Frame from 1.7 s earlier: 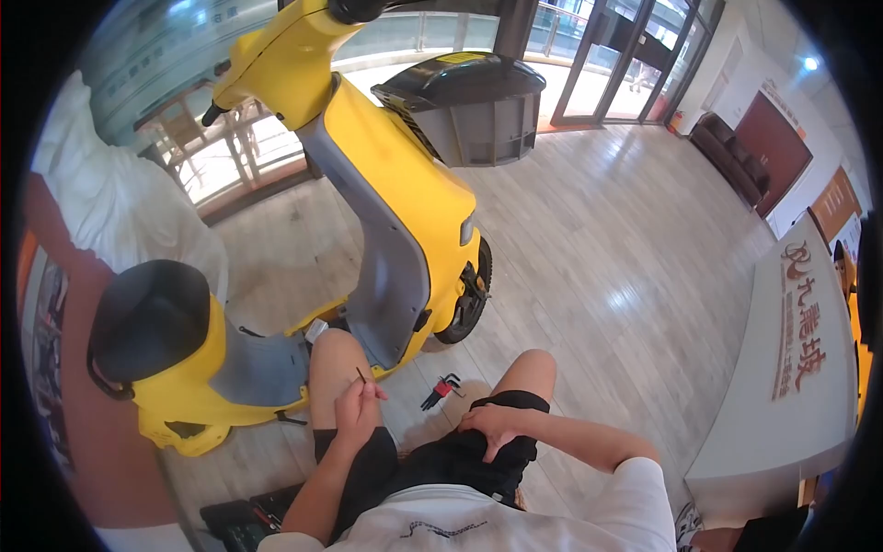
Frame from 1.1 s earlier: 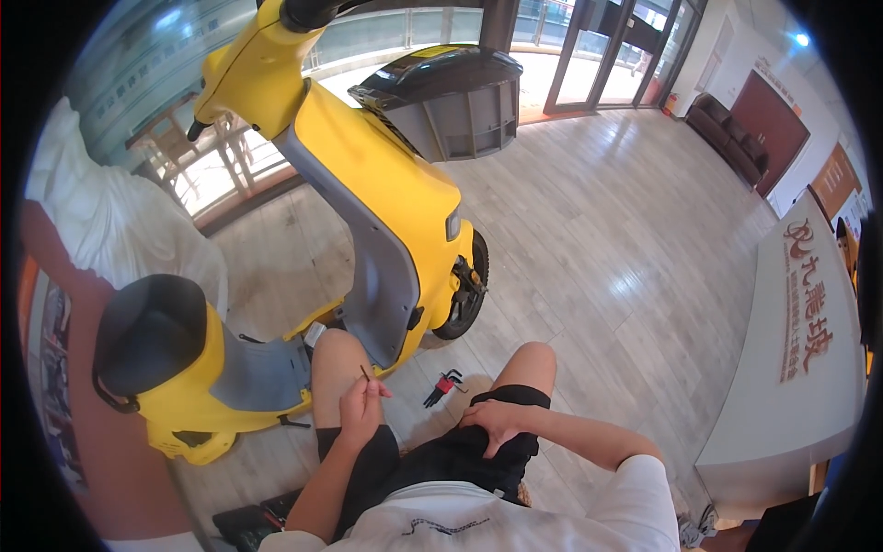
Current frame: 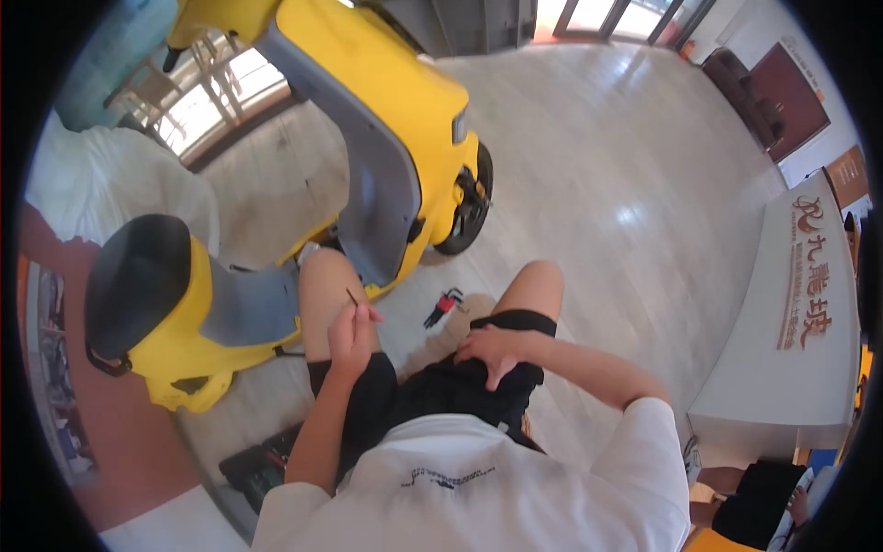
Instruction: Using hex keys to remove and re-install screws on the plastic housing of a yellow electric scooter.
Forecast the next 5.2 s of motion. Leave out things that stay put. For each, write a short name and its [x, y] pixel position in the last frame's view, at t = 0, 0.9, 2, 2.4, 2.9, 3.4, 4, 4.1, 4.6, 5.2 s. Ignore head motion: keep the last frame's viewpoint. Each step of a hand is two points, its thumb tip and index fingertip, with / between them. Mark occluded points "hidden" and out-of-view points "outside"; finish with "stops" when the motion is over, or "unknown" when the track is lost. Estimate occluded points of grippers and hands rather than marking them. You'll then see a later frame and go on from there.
black L-shaped hex key: [353, 299] hidden [273, 333] [273, 331] [257, 332] [259, 330] [260, 330] [260, 330] [271, 332] [277, 330]
smartphone: hidden hidden hidden [493, 391] [515, 406] [504, 391] hidden hidden hidden hidden
left hand: [362, 307]/[372, 315] [408, 322]/[409, 329] [282, 334]/[299, 340] [281, 333]/[299, 339] [266, 336]/[285, 337] [269, 333]/[285, 334] [269, 332]/[286, 335] [269, 332]/[286, 335] [278, 333]/[297, 338] [286, 332]/[303, 337]
right hand: [493, 386]/[458, 363] [532, 364]/[544, 346] [441, 356]/[418, 339] [487, 366]/[470, 355] [527, 421]/[506, 393] [501, 391]/[497, 379] [503, 387]/[501, 378] [504, 387]/[501, 379] [503, 392]/[500, 379] [477, 390]/[489, 355]

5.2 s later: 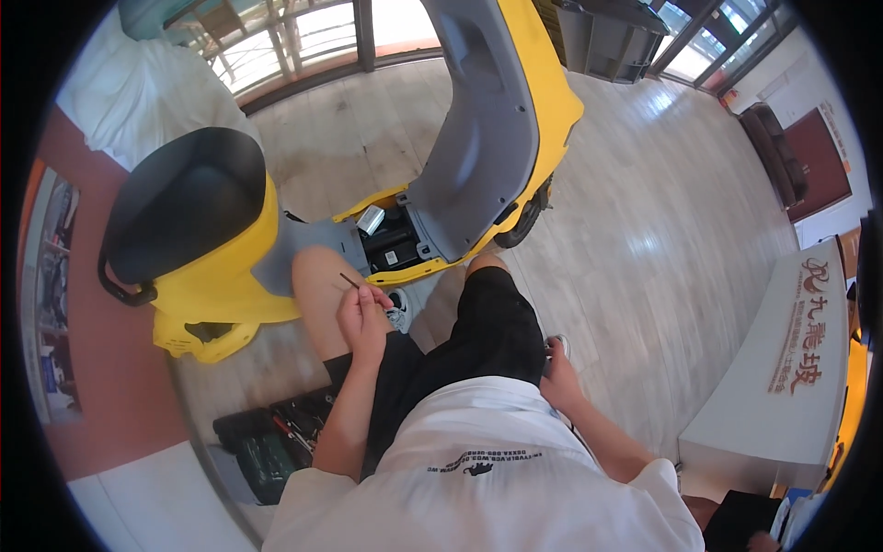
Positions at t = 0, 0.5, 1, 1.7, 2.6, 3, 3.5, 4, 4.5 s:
black L-shaped hex key: [352, 283] [362, 277] [452, 285] hidden hidden hidden hidden hidden hidden
left hand: [363, 287]/[378, 296] [374, 282]/[389, 293] [453, 283]/[453, 293] [597, 194]/[588, 192] outside outside [500, 1]/outside [732, 40]/[721, 10] outside
right hand: [532, 374]/[546, 343] [519, 370]/[512, 343] [572, 308]/[571, 293] [624, 221]/[610, 224] [751, 282]/[747, 293] [729, 189]/[727, 199] [663, 96]/[666, 103] outside/[576, 3] outside/[532, 3]

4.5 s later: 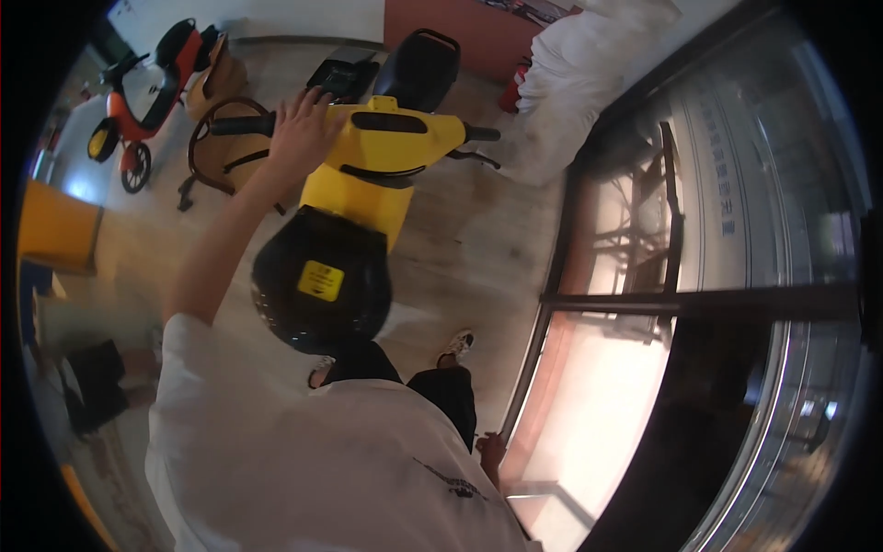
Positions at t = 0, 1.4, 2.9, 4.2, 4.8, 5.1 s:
black L-shaped hex key: hidden hidden hidden hidden [390, 168] [402, 190]
right hand: [493, 433]/[485, 434] [487, 173]/[489, 176] [377, 206]/[378, 203] [377, 201]/[375, 201] [395, 161]/[394, 162] [398, 179]/[395, 178]

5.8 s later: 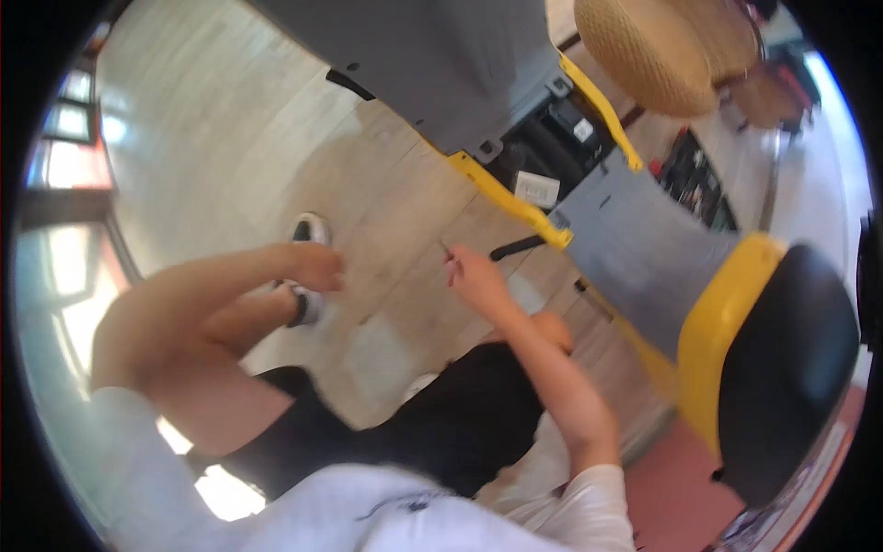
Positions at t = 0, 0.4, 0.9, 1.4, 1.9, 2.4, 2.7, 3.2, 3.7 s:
black L-shaped hex key: [447, 251] [428, 240] [317, 201] [320, 187] stops
black L-shaped hex key: hidden hidden hidden hidden hidden hidden [509, 49] [477, 85] [442, 128]
left hand: [346, 283]/[342, 268] [345, 241]/[348, 226] [334, 219]/[333, 211] [328, 207]/[329, 204] [325, 209]/[326, 206] [320, 210]/[318, 207] [321, 211]/[319, 207] [323, 211]/[322, 208] [328, 209]/[326, 207]
right hand: [448, 259]/[446, 256] [446, 255]/[448, 256] [340, 204]/[346, 203] [456, 118]/[476, 112] [503, 77]/[520, 68] [505, 63]/[518, 58] [504, 62]/[516, 58] [485, 62]/[494, 60] [443, 135]/[448, 134]

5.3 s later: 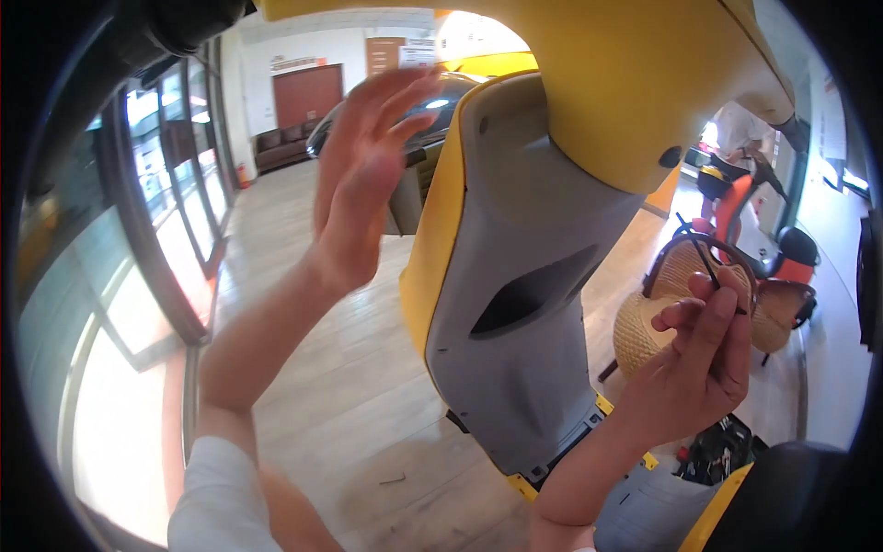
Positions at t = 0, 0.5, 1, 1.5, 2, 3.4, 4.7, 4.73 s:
black L-shaped hex key: [706, 265] [524, 127] [527, 118] [521, 125] [522, 144] [516, 148] [520, 140] [520, 140]
left hand: [389, 174]/[402, 90] [501, 153]/[512, 69] [517, 152]/[526, 78] [527, 231]/[520, 87] [525, 265]/[508, 91] [512, 257]/[491, 102] [507, 156]/[507, 140] [508, 149]/[504, 141]
right hand: [727, 284]/[719, 259] [572, 133]/[576, 131] [573, 100]/[571, 104] [569, 131]/[568, 129] [575, 156]/[573, 135] [554, 180]/[560, 159] [569, 201]/[539, 141] [570, 198]/[538, 140]

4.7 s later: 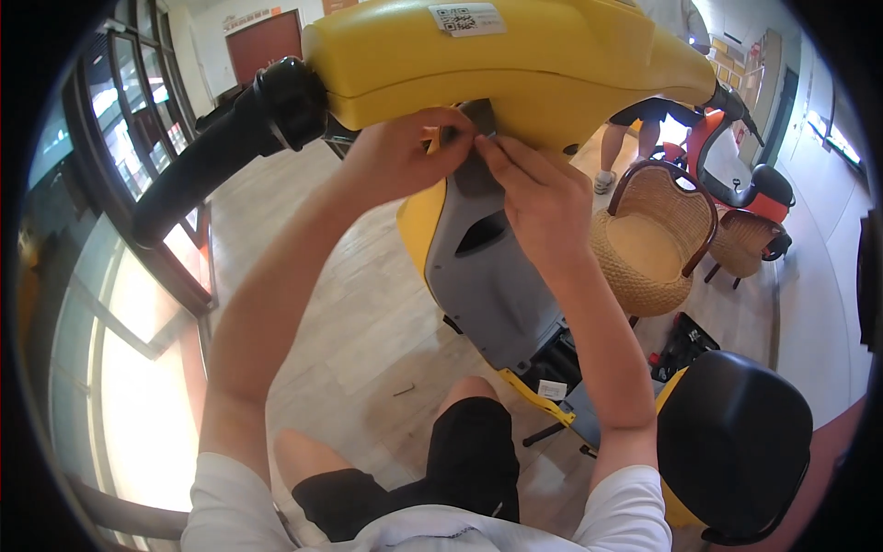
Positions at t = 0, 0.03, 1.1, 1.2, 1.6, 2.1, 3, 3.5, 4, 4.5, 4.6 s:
black L-shaped hex key: [477, 135] [478, 135] [504, 146] [500, 142] stops
right hand: [510, 174]/[488, 141] [511, 172]/[488, 140] [518, 160]/[523, 142] [516, 154]/[520, 139] [517, 158]/[542, 151] [512, 153]/[512, 146] [522, 157]/[519, 145] [505, 150]/[521, 148] [523, 156]/[525, 141] [514, 155]/[535, 158] [509, 150]/[536, 161]

